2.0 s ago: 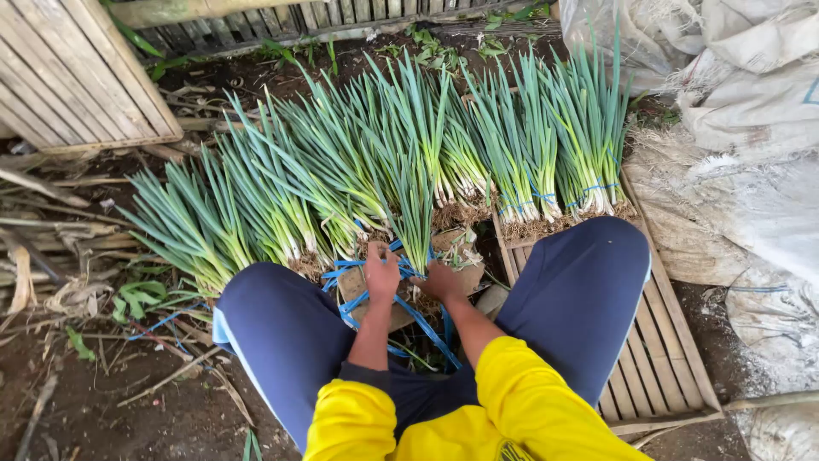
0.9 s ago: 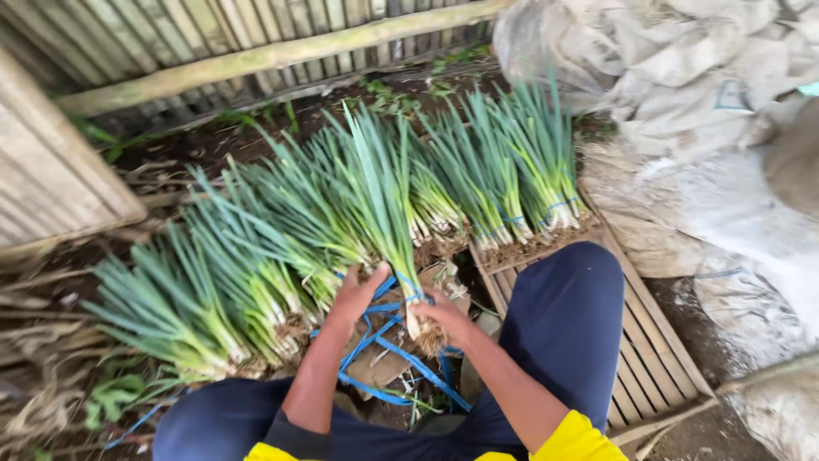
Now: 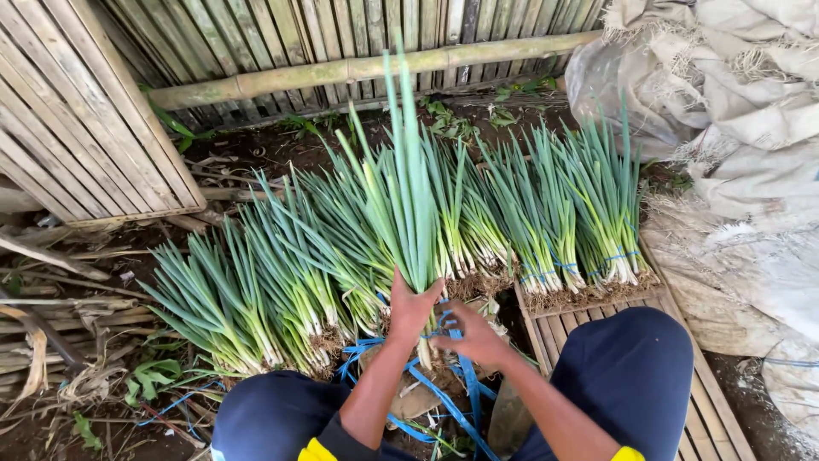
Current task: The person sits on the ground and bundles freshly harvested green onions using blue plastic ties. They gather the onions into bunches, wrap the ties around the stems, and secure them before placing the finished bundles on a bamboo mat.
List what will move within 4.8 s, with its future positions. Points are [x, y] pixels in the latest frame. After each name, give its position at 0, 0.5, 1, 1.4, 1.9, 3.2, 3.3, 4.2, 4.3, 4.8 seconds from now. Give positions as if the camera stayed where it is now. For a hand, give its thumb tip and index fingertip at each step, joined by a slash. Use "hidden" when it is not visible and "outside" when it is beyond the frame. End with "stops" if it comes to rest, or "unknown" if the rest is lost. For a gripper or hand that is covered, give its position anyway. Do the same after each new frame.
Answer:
tied bunch of green onions: [412, 237] [474, 261] [494, 282] [503, 292] [510, 290] [460, 283] [441, 272] [428, 300] [425, 302] [425, 307]
left hand: [432, 285]/[407, 264] [460, 314]/[438, 275] [472, 341]/[468, 306] [487, 353]/[475, 330] [489, 361]/[488, 335] [458, 327]/[439, 301] [449, 315]/[416, 292] [407, 277]/[394, 269] [400, 266]/[386, 264] [386, 242]/[376, 240]
right hand: [427, 342]/[435, 310] [489, 297]/[470, 264] [479, 282]/[472, 269] [488, 280]/[481, 271] [520, 322]/[512, 314] [479, 276]/[471, 281] [454, 286]/[444, 300] [435, 345]/[440, 337] [433, 352]/[438, 341] [438, 368]/[449, 346]

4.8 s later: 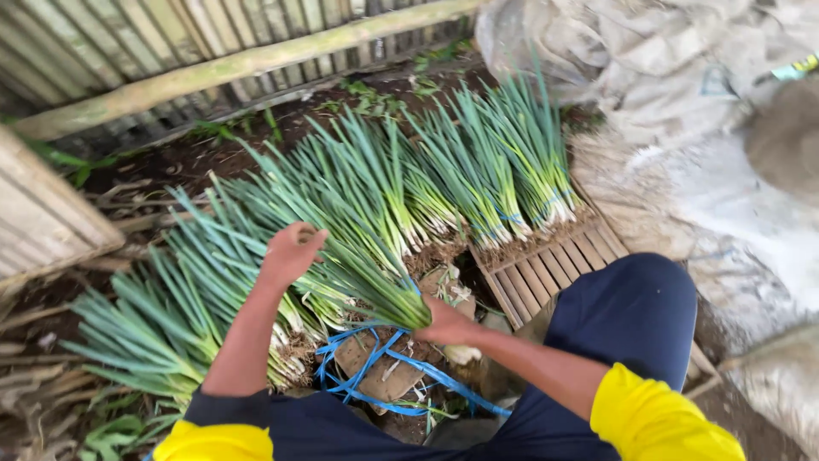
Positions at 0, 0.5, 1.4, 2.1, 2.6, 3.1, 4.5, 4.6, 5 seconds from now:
tied bunch of green onions: [377, 288] [474, 185] [527, 163] stops
left hand: [327, 234]/[317, 235] [367, 267]/[365, 261] [328, 329]/[314, 309] [331, 356]/[323, 335] [344, 382]/[345, 354] [345, 355]/[340, 324] [341, 322]/[333, 289] [340, 323]/[330, 289] [336, 326]/[325, 295]
right hand: [409, 344]/[415, 321] [463, 215]/[490, 204] [520, 191]/[546, 174] [455, 234]/[459, 236] [402, 355]/[398, 348] [393, 349]/[392, 345] [408, 315]/[409, 309] [409, 318]/[411, 312] [377, 355]/[369, 347]

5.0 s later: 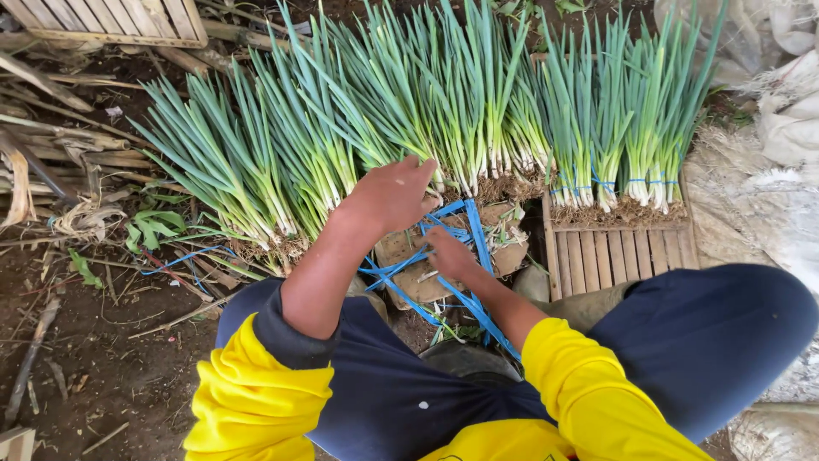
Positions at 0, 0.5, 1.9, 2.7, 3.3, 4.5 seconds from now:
left hand: [436, 203]/[431, 168] [438, 201]/[433, 169] [487, 209]/[484, 199] [499, 203]/[492, 199] [499, 233]/[495, 223] [500, 215]/[502, 217]
right hand: [428, 255]/[422, 245] [445, 243]/[439, 230] [518, 214]/[514, 214] [501, 223]/[497, 220] [513, 209]/[518, 209] [516, 204]/[514, 204]

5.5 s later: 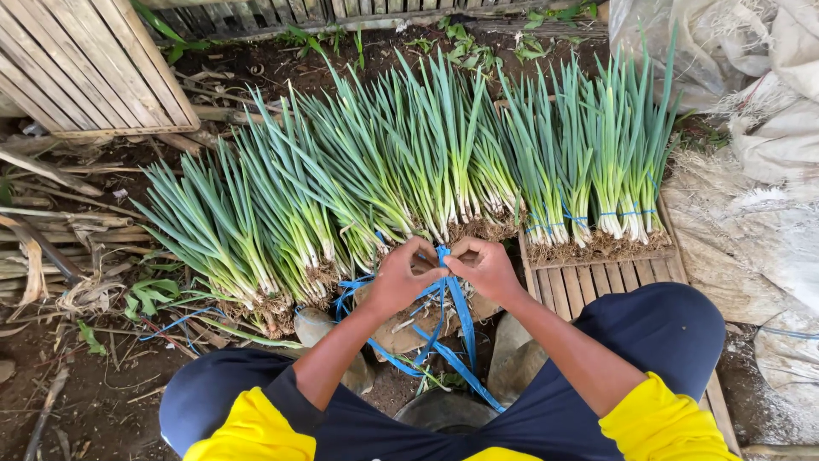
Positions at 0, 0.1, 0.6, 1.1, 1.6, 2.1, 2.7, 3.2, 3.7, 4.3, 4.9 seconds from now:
left hand: [443, 270]/[435, 259] [443, 269]/[433, 262] [438, 263]/[437, 251] [438, 257]/[439, 251] [437, 257]/[442, 254] [439, 258]/[440, 253] [435, 260]/[435, 259] [436, 257]/[434, 256] [442, 266]/[439, 259] [430, 262]/[428, 259] [429, 250]/[431, 253]
right hand: [450, 260]/[452, 262] [447, 262]/[449, 264] [447, 259]/[446, 263] [448, 261]/[449, 263] [447, 266]/[448, 265] [443, 270]/[445, 269] [454, 257]/[456, 256] [438, 271]/[443, 256] [440, 265]/[451, 271] [439, 270]/[451, 276] [439, 273]/[451, 281]

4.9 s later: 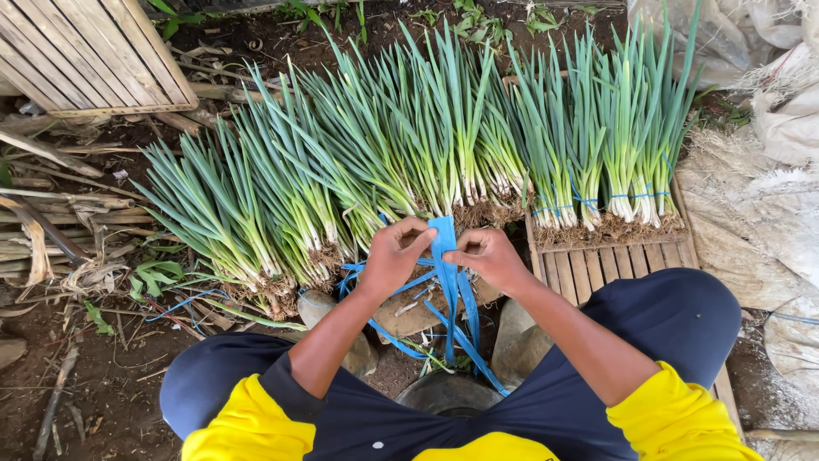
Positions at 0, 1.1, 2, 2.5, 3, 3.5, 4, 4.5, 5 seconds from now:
left hand: [434, 232]/[436, 236] [447, 253]/[436, 241] [437, 250]/[435, 244] [438, 257]/[438, 250] [431, 244]/[429, 240] [435, 248]/[431, 245] [436, 252]/[434, 245] stops
right hand: [443, 256]/[456, 264] [447, 252]/[451, 258] [447, 251]/[451, 252] [449, 253]/[449, 251] [443, 263]/[444, 262] [448, 260]/[446, 257] [453, 242]/[453, 243] [449, 256]/[449, 254] [447, 257]/[448, 255]

